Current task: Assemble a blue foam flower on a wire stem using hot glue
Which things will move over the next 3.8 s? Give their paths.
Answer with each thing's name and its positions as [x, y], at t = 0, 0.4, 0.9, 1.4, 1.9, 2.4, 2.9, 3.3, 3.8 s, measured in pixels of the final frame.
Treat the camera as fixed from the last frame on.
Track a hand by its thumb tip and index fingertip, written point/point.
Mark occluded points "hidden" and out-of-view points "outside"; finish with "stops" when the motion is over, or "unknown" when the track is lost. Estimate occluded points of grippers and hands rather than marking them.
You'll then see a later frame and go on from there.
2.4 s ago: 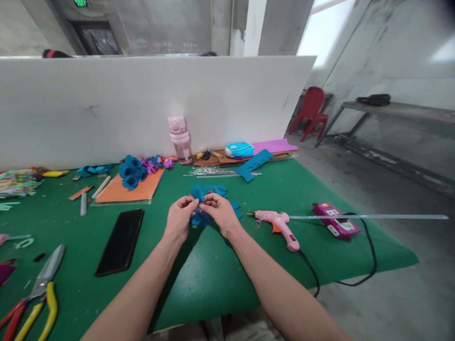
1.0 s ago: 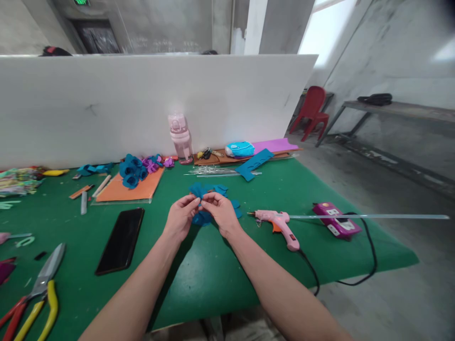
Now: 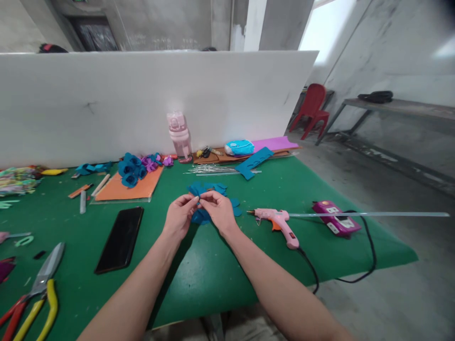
right hand: [200, 200]/[200, 198] [201, 199]/[202, 197] [198, 200]/[200, 201] [198, 202]/[199, 208] [197, 203]/[196, 207] [196, 203]/[196, 205] [200, 198]/[199, 196] stops

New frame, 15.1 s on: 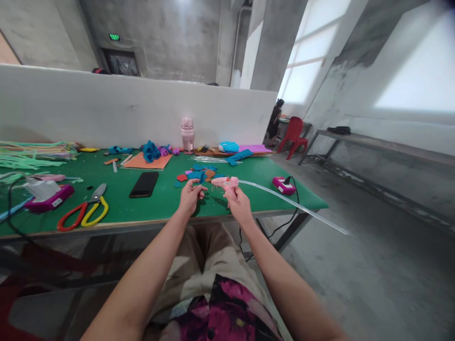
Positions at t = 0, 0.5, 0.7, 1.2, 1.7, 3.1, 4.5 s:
blue foam flower bud on wire stem: [202, 177] [202, 179] [201, 176] [207, 161] [207, 163] [210, 165] [251, 195]
pink hot glue gun with long glue stick: [229, 184] [234, 188] [234, 186] [241, 178] [240, 175] [241, 175] [242, 181]
left hand: [203, 186]/[200, 182] [204, 185]/[200, 181] [202, 182]/[198, 180] [209, 166]/[205, 165] [208, 167]/[205, 169] [212, 171]/[208, 173] [237, 190]/[247, 187]
right hand: [226, 193]/[227, 188] [236, 197]/[233, 194] [237, 196]/[233, 193] [241, 184]/[241, 185] [241, 177]/[244, 181] [211, 169]/[209, 171] [257, 184]/[255, 185]

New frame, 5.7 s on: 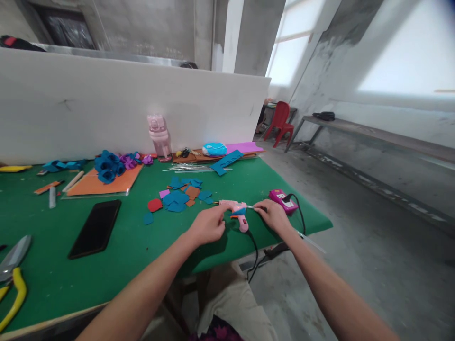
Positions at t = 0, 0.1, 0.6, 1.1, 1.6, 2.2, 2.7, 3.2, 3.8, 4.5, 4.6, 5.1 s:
blue foam flower bud on wire stem: [238, 213] [218, 201] [167, 181] [180, 189] [183, 193] [169, 183] [178, 187] [180, 189] [151, 180] [185, 186] [175, 178] [166, 180]
blue foam petal: hidden hidden hidden hidden hidden [176, 205] [176, 205] [176, 205] [176, 205] [177, 204] [175, 202] [182, 197]
left hand: [221, 223]/[233, 210] [207, 216]/[215, 205] [171, 194]/[173, 192] [179, 198]/[180, 200] [178, 199]/[180, 198] [172, 194]/[176, 196] [179, 199]/[183, 199] [178, 198]/[181, 199] [159, 187]/[158, 189] [182, 195]/[180, 195] [183, 190]/[179, 191] [183, 191]/[180, 193]
right hand: [256, 208]/[254, 209] [260, 207]/[257, 207] [201, 183]/[198, 188] [179, 194]/[180, 192] [180, 195]/[175, 192] [190, 189]/[187, 196] [181, 194]/[180, 189] [178, 198]/[179, 191] [201, 186]/[199, 188] [202, 183]/[200, 188] [202, 183]/[198, 186] [187, 192]/[186, 195]

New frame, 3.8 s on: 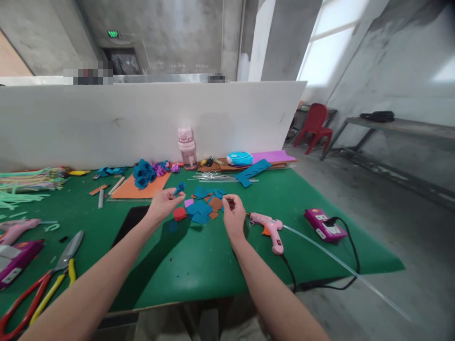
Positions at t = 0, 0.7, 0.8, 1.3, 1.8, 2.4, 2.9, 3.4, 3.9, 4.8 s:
blue foam flower bud on wire stem: [179, 189] [210, 196] [201, 188] [192, 190] [186, 193] [199, 202] [208, 205] [214, 207] stops
pink hot glue gun with long glue stick: [270, 224] [270, 224] [270, 224] [270, 224] [270, 224] [269, 226] [270, 215] [243, 233] [232, 232] [227, 232]
blue foam petal: [200, 217] [201, 214] [199, 212] [207, 209] [200, 217] [209, 229] [209, 233] stops
left hand: [186, 197]/[184, 198] [207, 205]/[205, 205] [207, 200]/[203, 202] [208, 203]/[205, 204] [202, 210]/[198, 210] [210, 219]/[206, 221] [210, 226]/[208, 226] [207, 229]/[208, 230] stops
right hand: [226, 198]/[224, 200] [228, 196]/[225, 200] [228, 195]/[223, 198] [212, 204]/[211, 206] [230, 239]/[227, 240] [271, 236]/[276, 237] [271, 232]/[268, 227] [245, 242]/[240, 240] [234, 241]/[232, 245] [229, 241]/[229, 247]

